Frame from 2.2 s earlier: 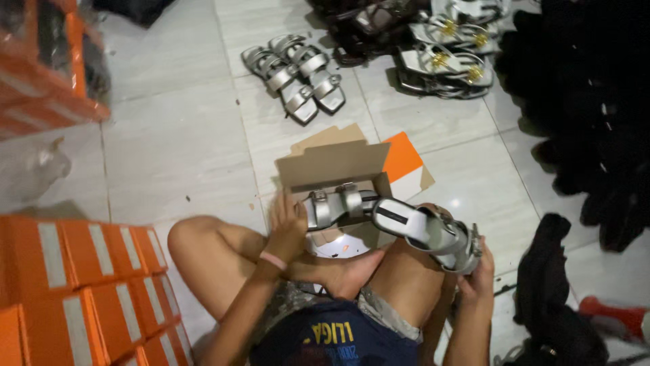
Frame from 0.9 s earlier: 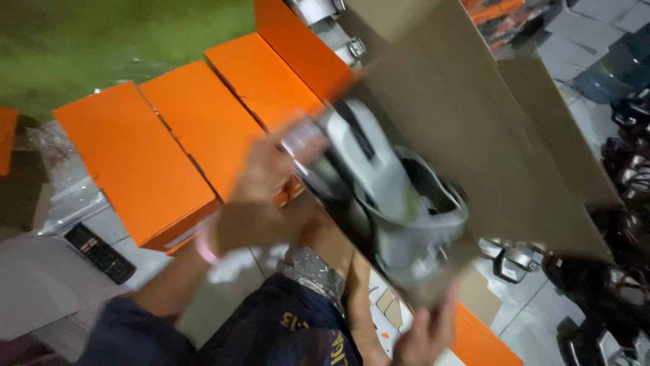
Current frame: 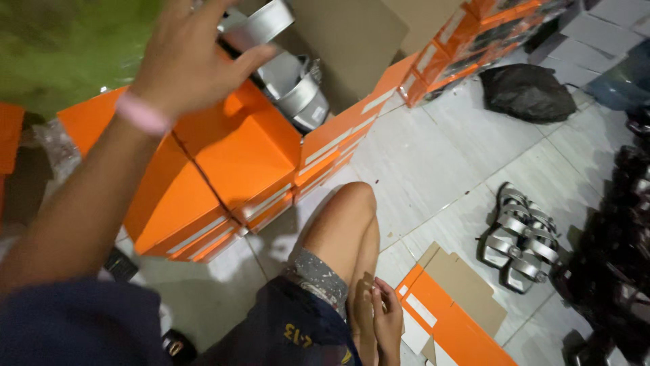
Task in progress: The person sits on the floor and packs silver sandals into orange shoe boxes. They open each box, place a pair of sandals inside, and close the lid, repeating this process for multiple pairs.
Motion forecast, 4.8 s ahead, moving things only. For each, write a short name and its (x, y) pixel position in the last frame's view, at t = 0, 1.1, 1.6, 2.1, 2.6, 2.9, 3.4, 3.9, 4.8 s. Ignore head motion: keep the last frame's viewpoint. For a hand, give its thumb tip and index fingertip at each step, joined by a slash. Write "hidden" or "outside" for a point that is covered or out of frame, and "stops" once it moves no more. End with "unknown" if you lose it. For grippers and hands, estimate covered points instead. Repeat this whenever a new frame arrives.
orange shoe box: (452, 313) (454, 316) (457, 324) (466, 332) (443, 327) (436, 337) (429, 333) (423, 334) (417, 309)
right hand: (376, 291)/(375, 281) (388, 312)/(413, 308) (399, 362)/(409, 353) outside (451, 335)/(472, 345) outside outside outside outside

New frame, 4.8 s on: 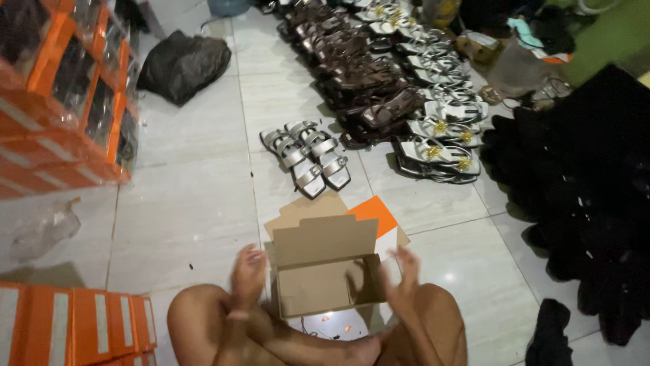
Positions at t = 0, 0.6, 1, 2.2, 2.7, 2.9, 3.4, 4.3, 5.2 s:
orange shoe box: (327, 269) (327, 269) (327, 269) (327, 269) (327, 269) (335, 266) (333, 258) outside hidden
orange shoe box: (361, 213) (361, 213) (361, 213) (361, 213) (361, 213) (361, 213) (361, 213) (361, 213) (337, 227)
silver buckled sandal: (278, 144) (278, 144) (278, 127) (321, 290) (309, 302) (311, 307) hidden hidden hidden
silver buckled sandal: (304, 173) (303, 160) (312, 149) (441, 302) (368, 295) (336, 287) (332, 284) outside hidden
left hand: (264, 252)/(255, 244) (218, 267)/(193, 271) (214, 270)/(191, 267) (296, 301)/(284, 276) (293, 297)/(289, 278) (301, 308)/(288, 281) (307, 313)/(284, 288) outside (319, 283)/(333, 272)
right hand: (379, 265)/(391, 247) (313, 161)/(313, 165) (321, 151)/(319, 149) (496, 320)/(489, 306) (425, 299)/(421, 288) (387, 279)/(395, 260) (381, 281)/(374, 279) outside (336, 339)/(333, 326)

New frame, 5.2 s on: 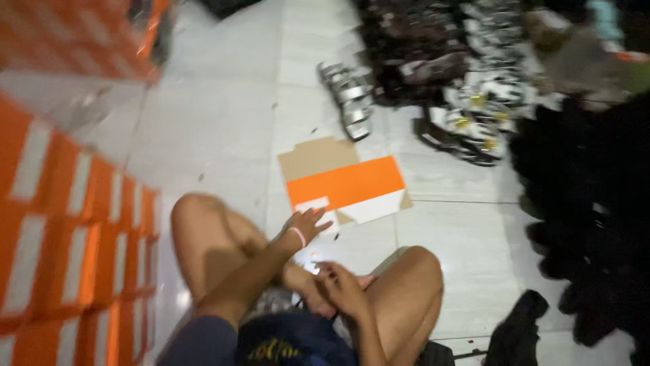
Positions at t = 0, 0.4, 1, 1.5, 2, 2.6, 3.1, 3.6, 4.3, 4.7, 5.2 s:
orange shoe box: (345, 183) (335, 198) (329, 240) (351, 226) (344, 227) (331, 219) (325, 189) stops
silver buckled sandal: (338, 79) (338, 79) (338, 79) (338, 79) (338, 79) (338, 79) (338, 79) (341, 82) (395, 174) (317, 235) (323, 203)
silver buckled sandal: (353, 110) (353, 110) (353, 110) (353, 110) (353, 110) (353, 110) (353, 110) (362, 112) (455, 216) (410, 268) (442, 274)
left hand: (316, 231)/(331, 224) (322, 239)/(339, 232) (290, 219)/(282, 200) (319, 224)/(323, 209) (324, 227)/(316, 214) (282, 189)/(283, 185) (269, 163)/(257, 159) (270, 162)/(252, 151) (286, 184)/(290, 180) (290, 223)/(284, 209) (299, 210)/(289, 194)
right hand: (323, 277)/(322, 267) (325, 283)/(328, 268) (347, 247)/(357, 242) (391, 229)/(402, 219) (371, 236)/(375, 226) (375, 235)/(387, 225) (388, 185)/(395, 179) (370, 126)/(366, 128) (456, 252)/(459, 235) (452, 290)/(446, 275) (472, 312)/(463, 296)

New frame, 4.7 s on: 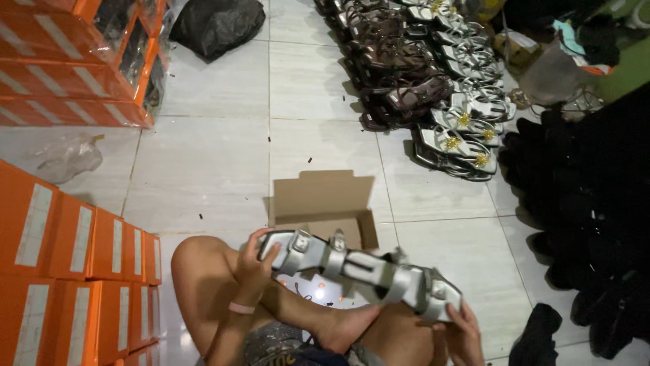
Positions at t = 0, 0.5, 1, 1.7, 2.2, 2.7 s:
orange shoe box: (323, 217) (323, 217) (323, 217) (323, 217) (306, 202) (326, 214)
silver buckled sandal: (310, 254) (315, 221) (308, 217) (303, 221) (304, 226) hidden
silver buckled sandal: (406, 284) (440, 288) (388, 245) (366, 240) (315, 211) (329, 216)
left hand: (281, 244)/(274, 229) (290, 230)/(280, 214) (298, 231)/(281, 237) (280, 220)/(285, 221) (282, 231)/(271, 217) (300, 246)/(271, 207)
right hand: (449, 304)/(443, 289) (472, 326)/(461, 310) (432, 268)/(423, 264) (404, 252)/(394, 248) (341, 206)/(351, 193) (367, 227)/(373, 208)

